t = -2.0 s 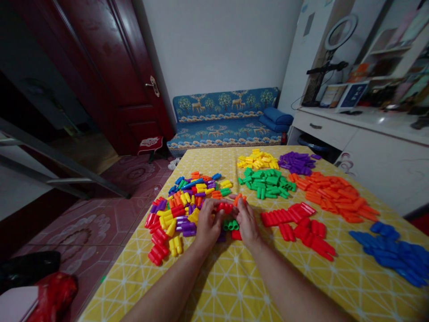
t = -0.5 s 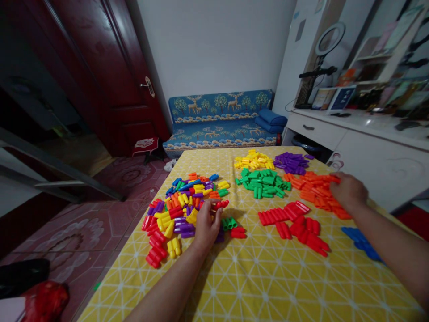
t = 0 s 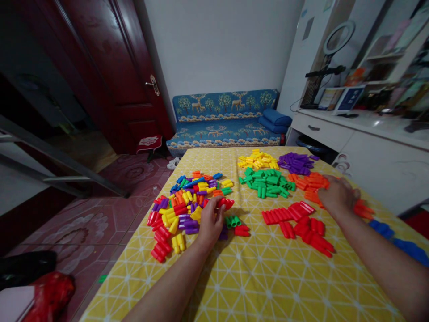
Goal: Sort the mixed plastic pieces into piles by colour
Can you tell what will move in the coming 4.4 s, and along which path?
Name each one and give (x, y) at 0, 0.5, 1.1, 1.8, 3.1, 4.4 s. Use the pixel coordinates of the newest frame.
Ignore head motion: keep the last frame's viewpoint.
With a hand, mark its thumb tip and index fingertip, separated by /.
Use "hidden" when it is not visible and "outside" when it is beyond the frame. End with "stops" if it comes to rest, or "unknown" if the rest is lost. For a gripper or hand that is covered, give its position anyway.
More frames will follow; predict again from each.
red plastic piece: (226, 204) (230, 205) (273, 208) stops
green plastic piece: (233, 222) (233, 222) (233, 222) (236, 212) hidden hidden
left hand: (224, 206)/(225, 201) (227, 208)/(229, 203) (225, 208)/(230, 203) (225, 207)/(230, 204) (230, 212)/(237, 205) (229, 191)/(229, 181)
right hand: (324, 185)/(324, 176) (229, 212)/(226, 202) (277, 202)/(271, 201) (236, 214)/(233, 209) (236, 208)/(234, 199) (232, 204)/(232, 193)

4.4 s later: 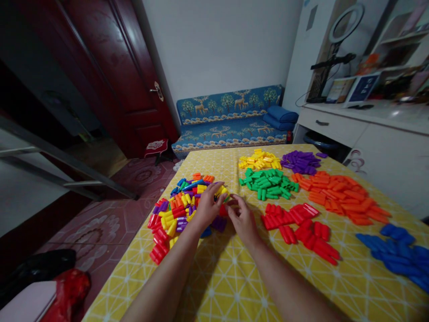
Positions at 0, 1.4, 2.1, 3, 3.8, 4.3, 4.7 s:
yellow plastic piece: (222, 192) (233, 202) (261, 156) hidden hidden hidden hidden
green plastic piece: (225, 194) (225, 194) (225, 194) (232, 205) (263, 190) hidden hidden
left hand: (225, 193)/(226, 183) (228, 206)/(230, 203) (236, 208)/(232, 198) (224, 211)/(235, 199) (232, 209)/(236, 209) (231, 210)/(236, 210) (221, 202)/(222, 191)
right hand: (229, 207)/(230, 195) (235, 203)/(240, 195) (258, 154)/(260, 152) (234, 212)/(234, 197) (259, 193)/(262, 188) (250, 201)/(247, 201) (237, 219)/(228, 199)

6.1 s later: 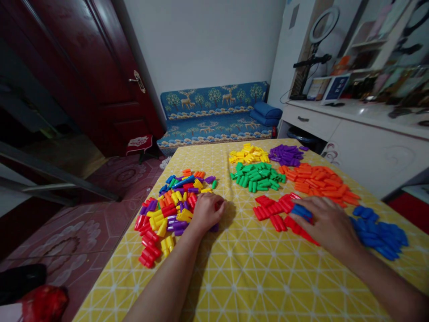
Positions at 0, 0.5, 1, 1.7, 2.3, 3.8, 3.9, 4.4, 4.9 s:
blue plastic piece: (302, 212) (349, 222) (355, 227) (343, 227) hidden hidden hidden hidden hidden
blue plastic piece: hidden hidden hidden hidden hidden (209, 190) (214, 194) (216, 201) (293, 190)
left hand: (225, 203)/(224, 205) (226, 203)/(225, 205) (225, 203)/(226, 205) (224, 203)/(225, 204) (208, 189)/(213, 184) (212, 190)/(212, 188) (216, 193)/(215, 192) (212, 189)/(210, 203) (214, 193)/(213, 203)
right hand: (293, 213)/(292, 203) (345, 221)/(349, 207) (339, 224)/(343, 211) (269, 212)/(267, 197) (209, 228)/(206, 197) (217, 203)/(217, 186) (216, 205)/(214, 186) (216, 206)/(214, 196) (291, 194)/(293, 187)

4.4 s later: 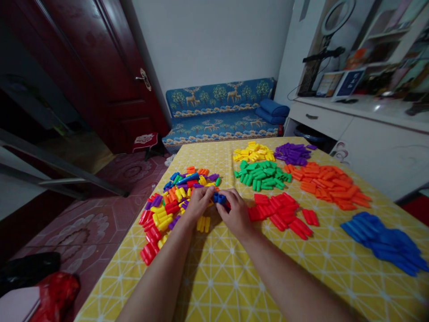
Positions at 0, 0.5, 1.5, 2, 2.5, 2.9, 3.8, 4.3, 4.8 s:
red plastic piece: (227, 205) (227, 205) (229, 206) (228, 207) (246, 211) (247, 202) stops
blue plastic piece: (219, 199) (300, 189) (332, 219) stops
blue plastic piece: hidden hidden hidden hidden hidden hidden hidden (217, 180) (234, 200)
blue plastic piece: hidden hidden hidden hidden hidden hidden hidden (212, 185) (236, 204)
left hand: (216, 186)/(214, 200) (218, 190)/(216, 200) (229, 209)/(230, 204) (228, 208)/(226, 205) (225, 207)/(226, 207) (215, 192)/(219, 189) (191, 180)/(197, 172) (209, 180)/(212, 177) (205, 183)/(206, 185)
right hand: (220, 203)/(217, 193) (297, 193)/(300, 186) (294, 207)/(283, 199) (231, 209)/(224, 202) (243, 208)/(242, 208) (216, 221)/(217, 212) (217, 215)/(219, 207) (222, 201)/(228, 187) (230, 198)/(225, 194)

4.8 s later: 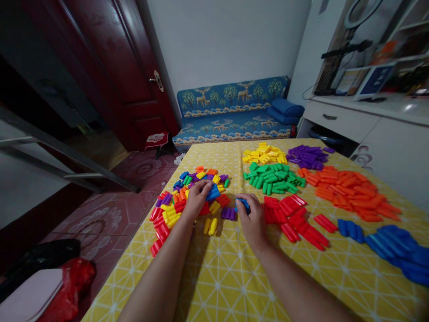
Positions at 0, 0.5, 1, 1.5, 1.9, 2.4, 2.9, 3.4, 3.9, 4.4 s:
blue plastic piece: (243, 203) (231, 200) (230, 188) (237, 183) stops
blue plastic piece: (246, 207) (226, 201) (233, 196) (234, 195) (231, 206) (237, 210) (234, 221) (317, 217) (320, 230) (288, 222)
blue plastic piece: (213, 192) (220, 198) (223, 199) (226, 199) (228, 200) (229, 202) (225, 197) (226, 199) (227, 198) (232, 200)
purple plastic piece: (229, 214) (229, 214) (229, 214) (229, 214) (229, 214) (229, 214) (230, 233) (318, 237) (305, 241) (305, 241)
left hand: (214, 184)/(216, 186) (227, 199)/(226, 195) (219, 190)/(221, 180) (226, 207)/(234, 192) (224, 207)/(232, 196) (229, 204)/(232, 199) (224, 197)/(225, 193) (226, 199)/(227, 194) (232, 201)/(233, 192) (263, 229)/(271, 218)
right hand: (239, 200)/(235, 196) (231, 204)/(232, 192) (237, 204)/(237, 187) (233, 209)/(230, 192) (235, 212)/(230, 195) (239, 212)/(232, 193) (231, 224)/(226, 209) (311, 217)/(306, 209) (323, 225)/(326, 225) (294, 218)/(301, 221)

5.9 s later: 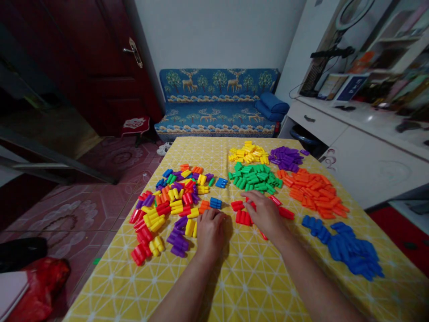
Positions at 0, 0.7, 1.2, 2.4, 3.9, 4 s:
blue plastic piece: (216, 203) (223, 206) (247, 207) (306, 230) stops
orange plastic piece: (205, 207) (213, 209) (208, 212) (215, 212) (314, 173) (312, 175)
left hand: (223, 219)/(228, 218) (215, 215)/(212, 198) (212, 214)/(216, 207) (215, 215)/(220, 209) (222, 217)/(227, 217) (222, 217)/(227, 218)
right hand: (249, 202)/(240, 195) (228, 206)/(223, 200) (249, 207)/(247, 201) (259, 218)/(263, 206) (313, 168)/(314, 171) (314, 171)/(315, 174)

